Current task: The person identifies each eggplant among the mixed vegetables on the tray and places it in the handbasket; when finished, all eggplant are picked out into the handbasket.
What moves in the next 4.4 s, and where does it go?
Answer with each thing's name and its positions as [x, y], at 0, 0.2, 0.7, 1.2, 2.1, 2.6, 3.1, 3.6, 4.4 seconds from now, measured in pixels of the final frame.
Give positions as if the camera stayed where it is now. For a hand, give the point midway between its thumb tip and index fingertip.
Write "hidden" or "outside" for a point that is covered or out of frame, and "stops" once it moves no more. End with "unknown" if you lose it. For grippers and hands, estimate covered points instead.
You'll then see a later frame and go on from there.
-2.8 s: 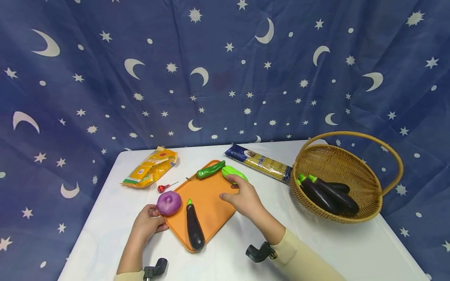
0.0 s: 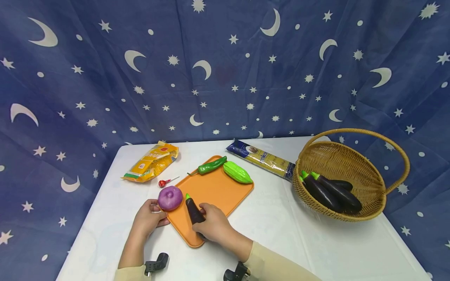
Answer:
dark purple eggplant: [196, 216] [197, 213] [204, 205] [210, 199] [228, 186] [238, 182] [248, 178] [261, 176] [282, 176]
right hand: [196, 217] [199, 214] [204, 207] [211, 201] [230, 186] [239, 182] [249, 178] [262, 177] [283, 176]

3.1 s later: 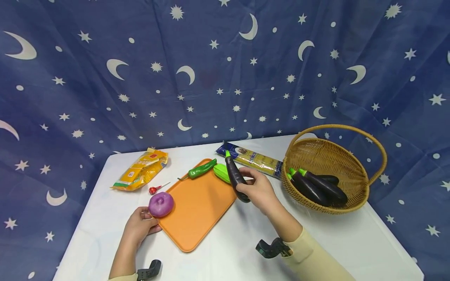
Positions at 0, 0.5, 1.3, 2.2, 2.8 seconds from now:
dark purple eggplant: [236, 178] [249, 176] [269, 174] [303, 175] [319, 178]
right hand: [237, 178] [249, 177] [270, 174] [304, 175] [319, 178]

